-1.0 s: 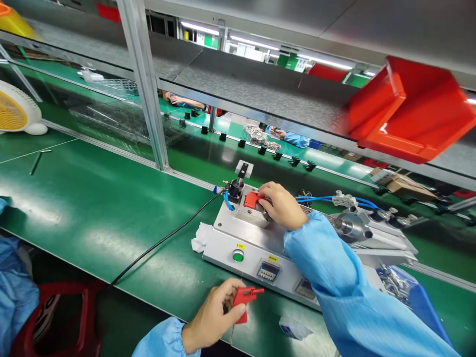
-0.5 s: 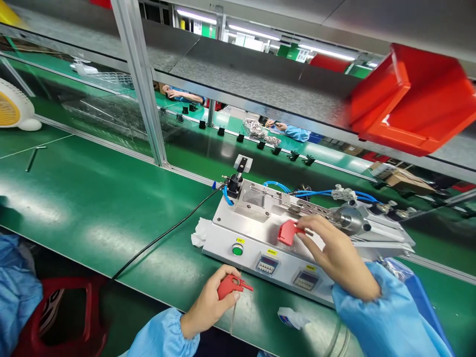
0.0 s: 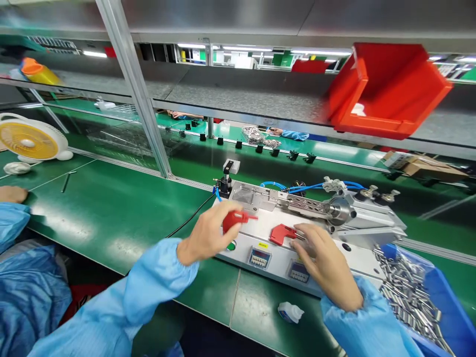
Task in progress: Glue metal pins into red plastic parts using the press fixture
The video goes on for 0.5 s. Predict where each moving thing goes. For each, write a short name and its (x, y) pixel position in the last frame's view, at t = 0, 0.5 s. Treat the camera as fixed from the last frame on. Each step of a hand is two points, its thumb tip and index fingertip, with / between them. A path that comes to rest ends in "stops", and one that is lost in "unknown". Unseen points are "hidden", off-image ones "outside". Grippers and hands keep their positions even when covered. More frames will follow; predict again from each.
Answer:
red plastic part: (234, 219) (249, 193)
left hand: (236, 223)/(241, 214) (244, 193)/(243, 193)
right hand: (295, 240)/(290, 228) (345, 306)/(339, 291)

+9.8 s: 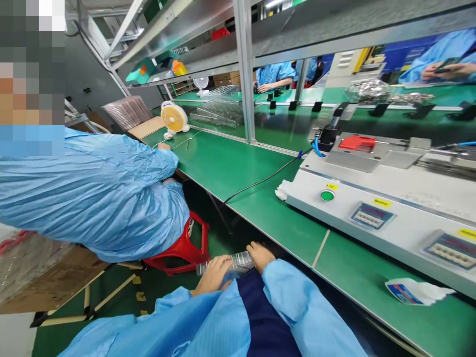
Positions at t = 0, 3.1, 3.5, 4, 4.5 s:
red plastic part: hidden hidden (382, 307) (338, 258) (341, 260)
white glue bottle: (415, 292) (415, 292) (415, 292) (426, 303) (438, 312)
empty clear plastic tray: (229, 265) (235, 234) stops
right hand: (252, 255)/(249, 252) outside (407, 315)/(404, 294) (411, 296)/(403, 294) (422, 296)/(412, 302)

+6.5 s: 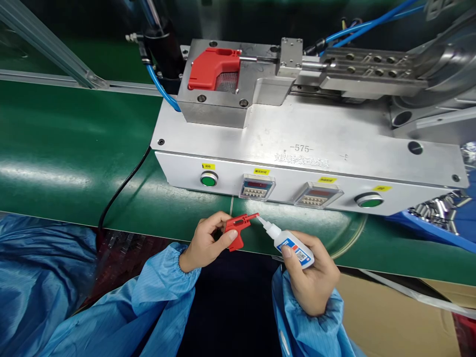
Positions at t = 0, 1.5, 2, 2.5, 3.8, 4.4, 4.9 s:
red plastic part: (212, 66) (212, 66) (212, 66) (212, 66) (212, 66) (218, 53) hidden
red plastic part: (237, 230) (236, 210) (237, 206) (235, 222) (235, 224) (231, 210) (227, 205)
white glue bottle: (293, 248) (297, 231) stops
small metal pin: hidden hidden hidden (473, 122) (277, 61) hidden hidden
left hand: (237, 229)/(235, 230) (240, 214)/(231, 206) (237, 215)/(231, 207) (236, 221)/(232, 223) (233, 225)/(232, 226) (227, 211)/(232, 207) (232, 212)/(232, 195)

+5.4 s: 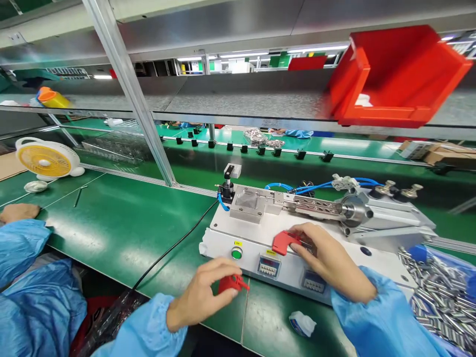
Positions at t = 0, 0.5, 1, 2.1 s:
red plastic part: (231, 285) (255, 196) (256, 197) (245, 201)
left hand: (231, 286)/(241, 275) (252, 195)/(250, 194) (250, 196)/(248, 196) (235, 250)/(237, 253)
right hand: (293, 239)/(289, 234) (293, 242)/(288, 235) (294, 242)/(289, 235) (358, 291)/(359, 292)

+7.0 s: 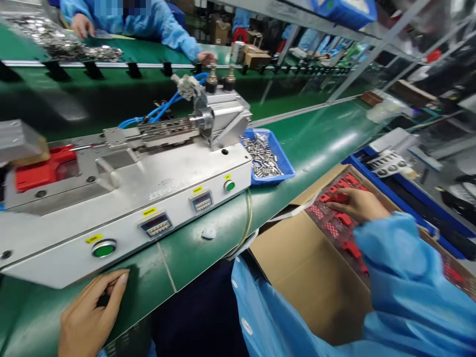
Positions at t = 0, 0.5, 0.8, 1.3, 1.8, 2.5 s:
red plastic part: (338, 198) (198, 264) (170, 249) (171, 251) (170, 251) (171, 261)
white glue bottle: (209, 233) (209, 233) (206, 225) (214, 243) (214, 242) (217, 230)
left hand: (125, 279)/(127, 273) (193, 268)/(193, 266) (164, 254)/(168, 254) (166, 255)/(167, 255) (165, 255)/(167, 256) (166, 264)/(162, 263)
right hand: (323, 205)/(329, 205) (212, 243)/(216, 244) (196, 231)/(197, 224) (196, 247)/(195, 240) (194, 245)/(195, 243) (212, 235)/(211, 228)

